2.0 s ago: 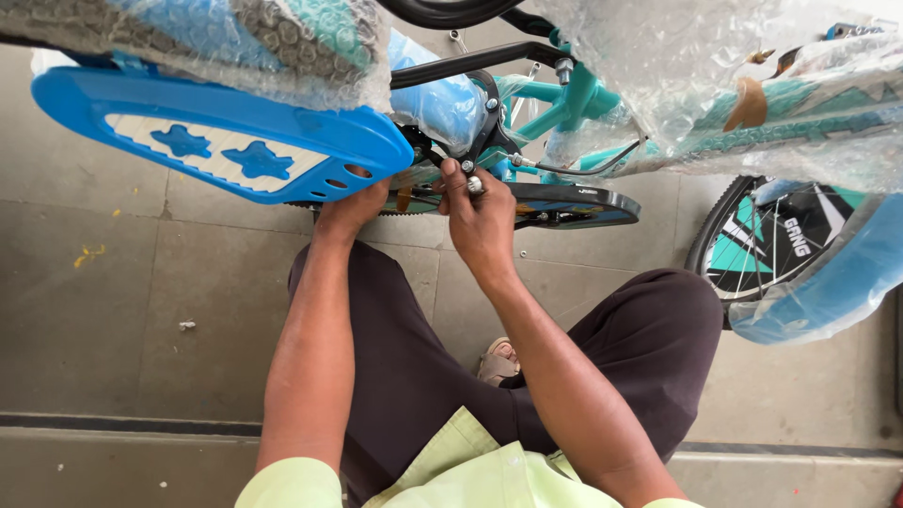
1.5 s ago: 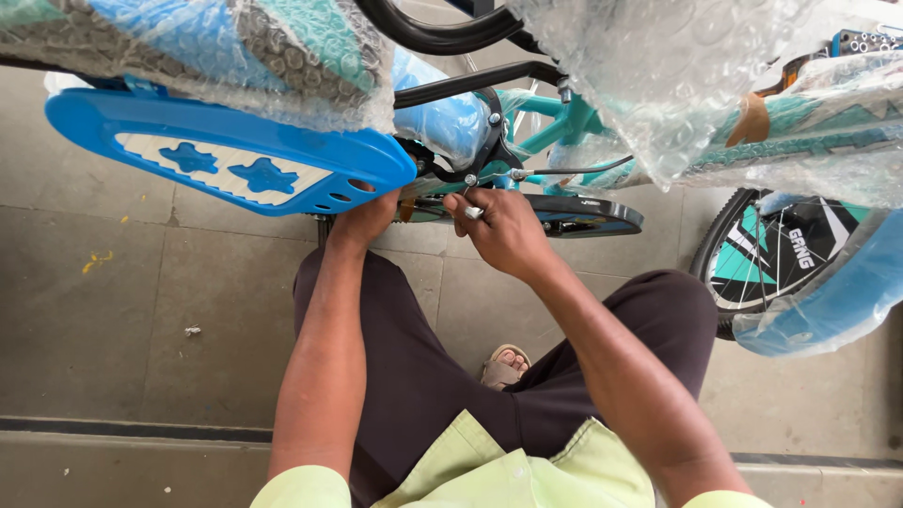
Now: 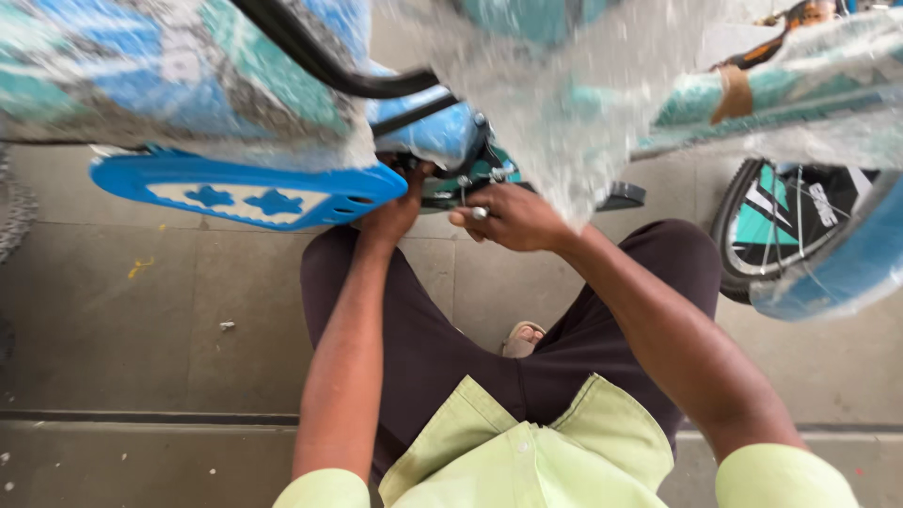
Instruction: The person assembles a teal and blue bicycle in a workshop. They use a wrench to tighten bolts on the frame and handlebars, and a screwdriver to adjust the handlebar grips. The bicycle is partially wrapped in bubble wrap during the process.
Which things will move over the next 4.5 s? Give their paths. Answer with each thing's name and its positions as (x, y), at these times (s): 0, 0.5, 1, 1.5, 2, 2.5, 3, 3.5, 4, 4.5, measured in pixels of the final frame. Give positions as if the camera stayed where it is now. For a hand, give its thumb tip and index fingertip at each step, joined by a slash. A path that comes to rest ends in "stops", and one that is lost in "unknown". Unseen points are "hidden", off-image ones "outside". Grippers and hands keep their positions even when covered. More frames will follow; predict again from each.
silver double-ended ring wrench: (480, 214) (483, 209) (463, 218) (490, 212) (479, 202) (483, 241) (488, 253) (475, 204) (467, 219) (468, 213)
left hand: (431, 167)/(406, 172) (430, 165)/(413, 160) (430, 160)/(415, 178) (434, 162)/(414, 193) (435, 170)/(415, 176) (428, 168)/(408, 164) (426, 171)/(407, 149) (424, 163)/(399, 135) (417, 160)/(408, 161) (424, 159)/(408, 185)
right hand: (449, 217)/(484, 237) (451, 209)/(483, 231) (457, 213)/(453, 210) (459, 199)/(465, 203) (454, 183)/(456, 198) (454, 188)/(467, 218) (462, 195)/(472, 221) (447, 200)/(457, 220) (443, 206)/(455, 209) (437, 198)/(447, 202)

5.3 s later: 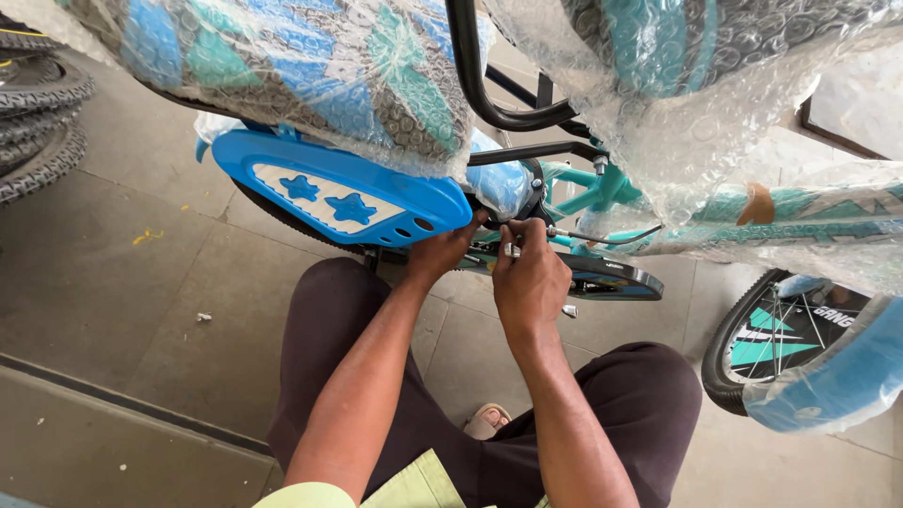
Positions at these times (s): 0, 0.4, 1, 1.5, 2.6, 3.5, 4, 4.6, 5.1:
silver double-ended ring wrench: (512, 251) (520, 257) (505, 397) (484, 441) (550, 302) (480, 297) (477, 307) (531, 308) (532, 296)
left hand: (485, 214)/(467, 232) (485, 213)/(471, 229) (483, 213)/(458, 237) (487, 212)/(461, 239) (493, 228)/(465, 245) (478, 245)/(476, 250) (472, 244)/(467, 253) (490, 257)/(483, 268) (495, 266)/(486, 278)
right hand: (506, 228)/(519, 231) (503, 241)/(522, 233) (486, 357)/(477, 373) (476, 378)/(453, 398) (525, 252)/(513, 260) (495, 255)/(478, 264) (482, 277)/(474, 281) (522, 265)/(516, 284) (519, 265)/(510, 289)

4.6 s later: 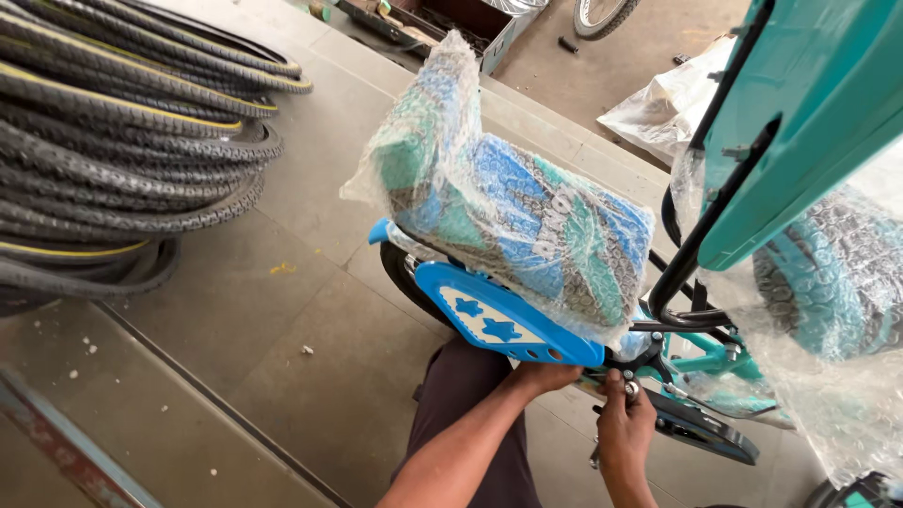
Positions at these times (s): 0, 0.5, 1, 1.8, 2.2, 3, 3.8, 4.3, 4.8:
silver double-ended ring wrench: (617, 419) (618, 406) (612, 427) (603, 394) (596, 395) (594, 388) (610, 393) (604, 483) (551, 485)
left hand: (574, 350)/(566, 359) (576, 360)/(566, 369) (569, 359)/(558, 372) (566, 359)/(561, 362) (574, 355)/(562, 361) (554, 348)/(549, 348) (571, 349)/(561, 351) (571, 346)/(557, 350) (582, 341)/(557, 345)
right hand: (615, 374)/(604, 390) (611, 373)/(595, 391) (605, 372)/(597, 397) (605, 401)/(587, 401) (598, 403)/(594, 410) (590, 385)/(588, 405) (601, 379)/(589, 395) (593, 413)/(581, 440) (567, 468)/(532, 486)

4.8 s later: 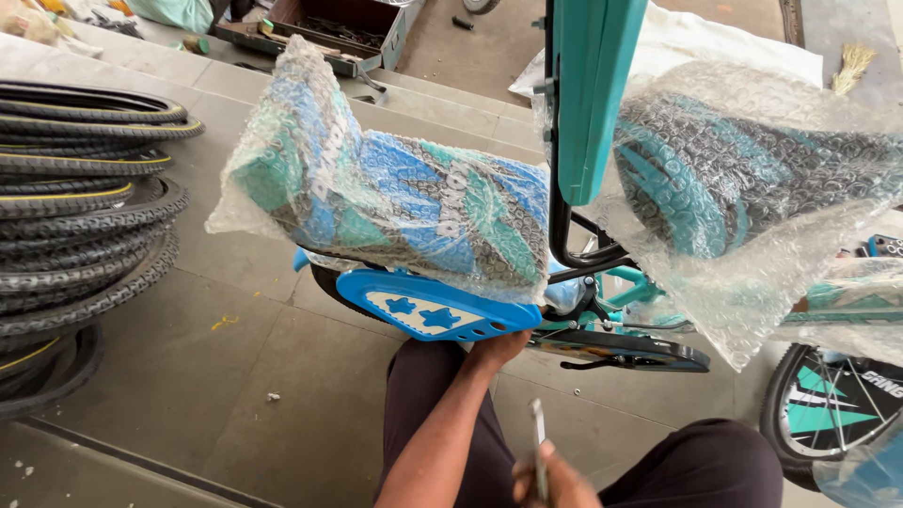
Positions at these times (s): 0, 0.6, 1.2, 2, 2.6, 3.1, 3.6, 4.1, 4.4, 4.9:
silver double-ended ring wrench: (540, 460) (584, 414) (607, 411) (622, 382) (618, 383) (612, 393) (531, 381) (594, 402) (611, 386) (620, 381)
left hand: (537, 313)/(515, 323) (519, 323)/(508, 334) (517, 332)/(505, 345) (520, 315)/(510, 317) (522, 320)/(517, 319) (525, 311)/(524, 301) (534, 313)/(517, 301) (530, 313)/(509, 308) (526, 316)/(501, 325) (532, 317)/(511, 312)
right hand: (551, 438)/(524, 466) (583, 386)/(565, 401) (590, 378)/(591, 397) (600, 353)/(595, 374) (587, 352)/(593, 372) (586, 361)/(574, 375) (537, 351)/(525, 368) (566, 346)/(576, 394) (575, 332)/(595, 378) (569, 340)/(599, 385)

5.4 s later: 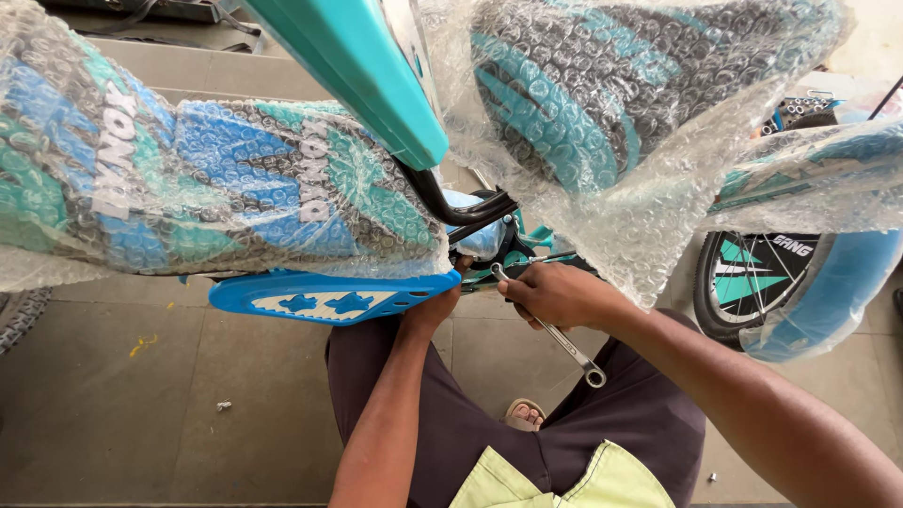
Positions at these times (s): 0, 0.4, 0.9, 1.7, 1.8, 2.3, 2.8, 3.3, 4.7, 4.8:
silver double-ended ring wrench: (546, 323) (536, 337) (478, 333) (550, 333) (562, 327) (559, 308) (509, 342) (491, 351) (483, 336) (478, 333)
left hand: (471, 260)/(448, 264) (469, 264)/(448, 258) (468, 256)/(453, 266) (467, 263)/(444, 270) (466, 263)/(443, 274) (471, 261)/(445, 279) (466, 264)/(453, 266) (459, 260)/(431, 274) (467, 261)/(445, 264) (464, 258)/(448, 268)
right hand: (498, 283)/(540, 324) (502, 286)/(512, 330) (479, 290)/(475, 324) (501, 283)/(519, 332) (511, 278)/(529, 326) (502, 270)/(534, 316) (501, 282)/(489, 317) (471, 316)/(479, 339) (488, 278)/(472, 310) (482, 279)/(465, 307)

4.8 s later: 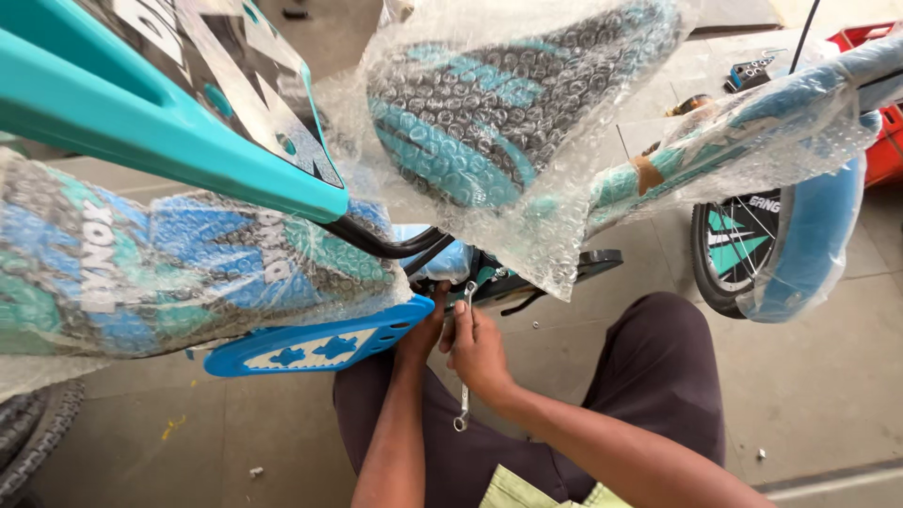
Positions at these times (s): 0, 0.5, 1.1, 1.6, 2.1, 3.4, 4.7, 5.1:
silver double-ended ring wrench: (466, 356) (458, 355) (517, 317) (517, 328) (466, 358) (525, 331) (467, 360) (514, 341)
left hand: (447, 286)/(436, 298) (441, 290)/(428, 294) (447, 292)/(424, 316) (442, 299)/(421, 295) (440, 294)/(424, 303) (451, 290)/(415, 303) (432, 293)/(421, 277) (447, 288)/(423, 321)
right hand: (459, 304)/(450, 333) (444, 317)/(448, 342) (468, 303)/(492, 327) (471, 297)/(484, 331) (450, 310)/(446, 338) (482, 302)/(489, 328) (450, 325)/(450, 338) (475, 306)/(480, 324)

